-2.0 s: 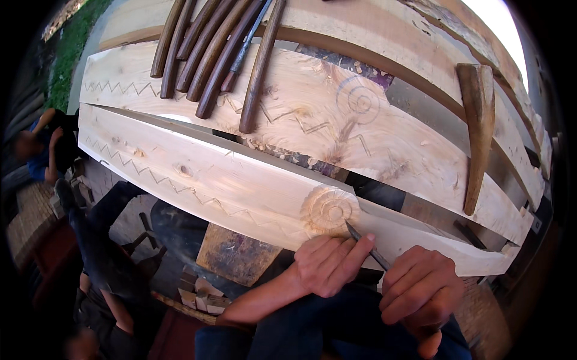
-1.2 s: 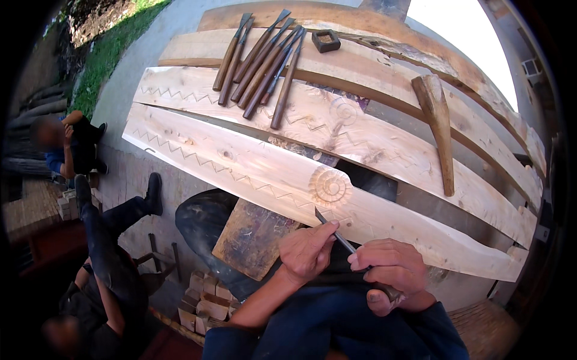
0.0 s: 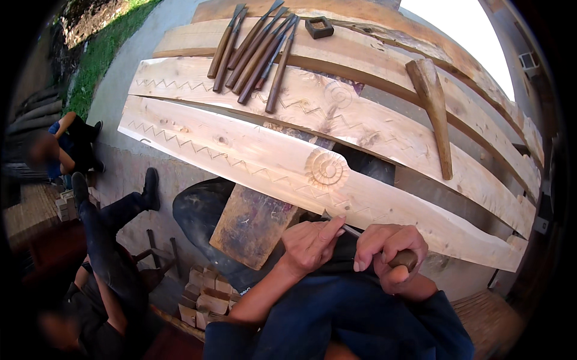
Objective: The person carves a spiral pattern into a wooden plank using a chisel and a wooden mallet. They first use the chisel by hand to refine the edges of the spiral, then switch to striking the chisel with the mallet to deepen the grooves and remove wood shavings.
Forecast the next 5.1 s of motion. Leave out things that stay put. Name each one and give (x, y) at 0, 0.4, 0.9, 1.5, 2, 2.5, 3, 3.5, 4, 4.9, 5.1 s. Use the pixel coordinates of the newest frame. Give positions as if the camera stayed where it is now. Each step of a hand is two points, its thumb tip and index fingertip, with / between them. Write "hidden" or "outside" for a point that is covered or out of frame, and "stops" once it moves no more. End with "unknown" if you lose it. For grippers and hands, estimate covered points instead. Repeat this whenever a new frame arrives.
chisel with rounded wooden handle: (368, 239) (331, 245) (323, 239) (325, 241) (325, 239) (327, 241) (324, 241) (321, 239) stops
left hand: (337, 227)/(343, 214) (334, 213)/(336, 202) (330, 210)/(328, 199) (330, 212)/(329, 201) (332, 212)/(332, 200) (333, 213)/(333, 201) (330, 213)/(329, 201) (326, 211)/(326, 201) stops
right hand: (385, 296)/(377, 265) (292, 318)/(329, 287) (289, 311)/(313, 280) (288, 314)/(320, 284) (287, 310)/(318, 281) (291, 311)/(319, 282) (286, 313)/(316, 283) (286, 312)/(311, 283) stops

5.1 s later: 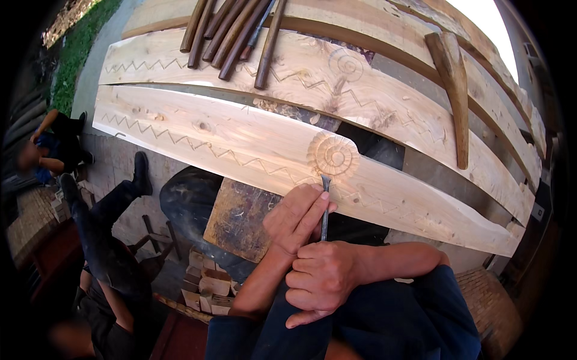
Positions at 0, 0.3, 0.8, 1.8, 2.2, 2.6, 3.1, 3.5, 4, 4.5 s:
chisel with rounded wooden handle: (324, 239) (327, 237) (332, 243) (335, 240) (330, 237) (363, 241) (417, 201) (417, 197) (370, 249) (322, 274)
left hand: (332, 202)/(330, 192) (333, 202)/(330, 191) (337, 205)/(335, 196) (340, 204)/(337, 195) (336, 203)/(334, 195) (331, 202)/(331, 197) (276, 175)/(261, 153) (268, 171)/(262, 149) (313, 217)/(318, 207) (314, 257)/(319, 248)
right hand: (287, 318)/(314, 288) (289, 316)/(320, 286) (293, 320)/(324, 290) (300, 318)/(325, 287) (293, 318)/(322, 288) (303, 296)/(343, 281) (387, 190)/(398, 205) (384, 185)/(396, 202) (316, 271)/(342, 275) (297, 323)/(318, 311)

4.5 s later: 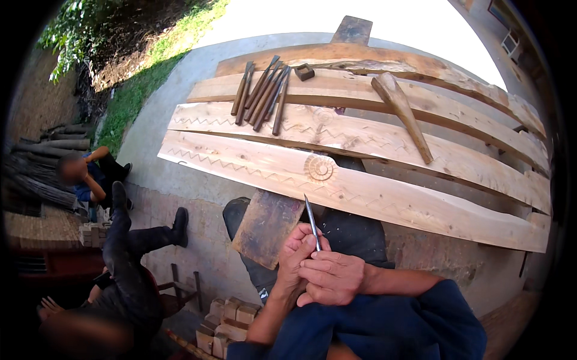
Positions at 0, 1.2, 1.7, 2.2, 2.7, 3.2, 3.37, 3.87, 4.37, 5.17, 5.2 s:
chisel with rounded wooden handle: (318, 247) (278, 50) (299, 57) (257, 108) (270, 146) (291, 153) (293, 155) (304, 163) (319, 166) (325, 167) (313, 168)
wooden mallet: (401, 110) (398, 103) (397, 108) (396, 109) (459, 147) (435, 159) (435, 159) (427, 159) (409, 164) (385, 166) (393, 174)
left hand: (311, 235)/(316, 232) (292, 56)/(289, 56) (302, 63)/(300, 63) (277, 110)/(279, 109) (289, 150)/(287, 147) (302, 156)/(304, 152) (302, 157)/(303, 155) (303, 159)/(309, 155) (304, 164)/(316, 153) (307, 161)/(313, 155) (304, 159)/(308, 154)
right hand: (298, 296)/(316, 280) (403, 130)/(410, 115) (404, 135)/(409, 114) (403, 130)/(413, 107) (428, 141)/(434, 118) (427, 164)/(424, 136) (424, 165)/(423, 136) (413, 168)/(413, 139) (383, 176)/(409, 144) (381, 164)/(395, 134) (381, 167)/(401, 136)

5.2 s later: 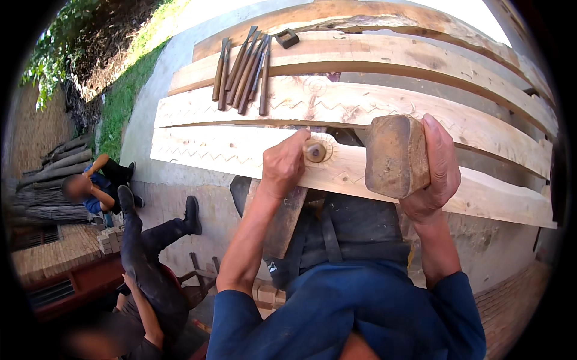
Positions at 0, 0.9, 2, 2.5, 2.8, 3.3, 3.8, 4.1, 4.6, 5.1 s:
chisel with rounded wooden handle: (312, 148) (300, 135) (327, 143) (279, 132) (283, 135) (286, 138) (314, 143) (326, 146) (328, 145) (265, 133)
wooden mallet: (406, 158) (401, 146) (378, 149) (409, 153) (405, 152) (403, 151) (402, 151) (438, 175) (383, 140) (460, 164)
left hand: (300, 138)/(305, 133) (303, 134)/(308, 129) (312, 144)/(320, 132) (290, 133)/(289, 131) (293, 135)/(293, 135) (286, 147)/(298, 134) (296, 144)/(307, 132) (305, 146)/(315, 133) (309, 146)/(317, 134) (282, 136)/(283, 136)
right hand: (391, 147)/(414, 113) (386, 151)/(411, 112) (384, 151)/(386, 128) (393, 158)/(420, 121) (390, 157)/(414, 119) (391, 158)/(413, 118) (388, 158)/(413, 118) (396, 160)/(425, 128) (386, 148)/(393, 115) (425, 155)/(447, 143)

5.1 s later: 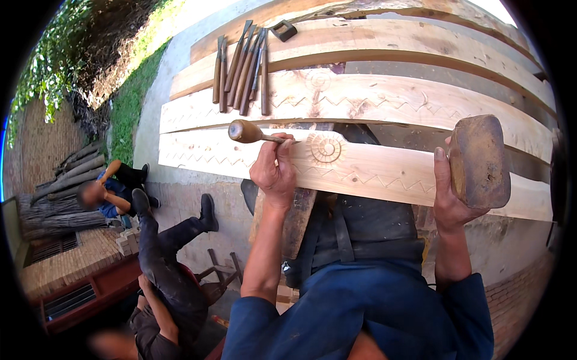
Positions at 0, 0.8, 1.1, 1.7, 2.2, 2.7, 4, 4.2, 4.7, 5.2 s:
chisel with rounded wooden handle: (265, 137) (293, 136) (301, 134) (325, 140) (328, 142) (264, 143) (312, 124) (297, 128) (318, 138) (332, 143)
wooden mallet: (475, 164) (447, 152) (440, 152) (474, 166) (394, 136) (427, 148) (407, 163) (408, 163) (410, 162) (428, 144)
left hand: (283, 138)/(284, 137) (297, 141)/(297, 139) (299, 139)/(297, 140) (308, 143)/(313, 132) (312, 144)/(315, 134) (287, 142)/(286, 141) (304, 140)/(303, 131) (299, 141)/(298, 136) (309, 145)/(310, 136) (314, 149)/(316, 137)
right hand: (437, 154)/(460, 140) (413, 155)/(456, 117) (407, 159)/(451, 116) (419, 154)/(435, 126) (399, 141)/(407, 97) (421, 164)/(439, 123) (406, 172)/(415, 130) (406, 172)/(416, 131) (411, 171)/(428, 132) (409, 155)/(433, 109)

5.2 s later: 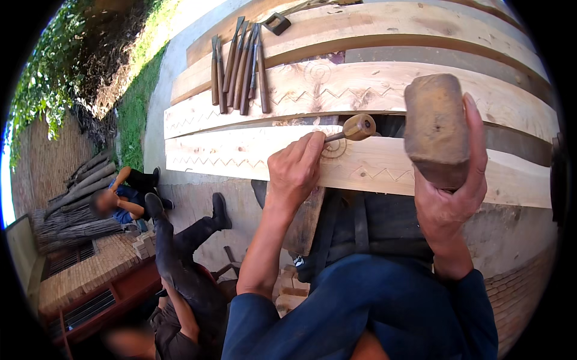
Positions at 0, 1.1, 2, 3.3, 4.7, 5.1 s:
chisel with rounded wooden handle: (337, 137) (292, 139) (333, 141) (290, 149) (258, 160) (287, 152)
wooden mallet: (438, 137) (431, 136) (410, 122) (423, 132) (430, 128) (420, 131)
left hand: (320, 144)/(320, 132) (306, 145)/(301, 145) (317, 148)/(318, 137) (306, 149)/(306, 152) (292, 159)/(289, 156) (309, 154)/(306, 155)
right hand: (418, 147)/(442, 100) (417, 151)/(439, 104) (416, 135)/(433, 81) (418, 147)/(434, 99) (420, 144)/(439, 96) (416, 147)/(430, 98)

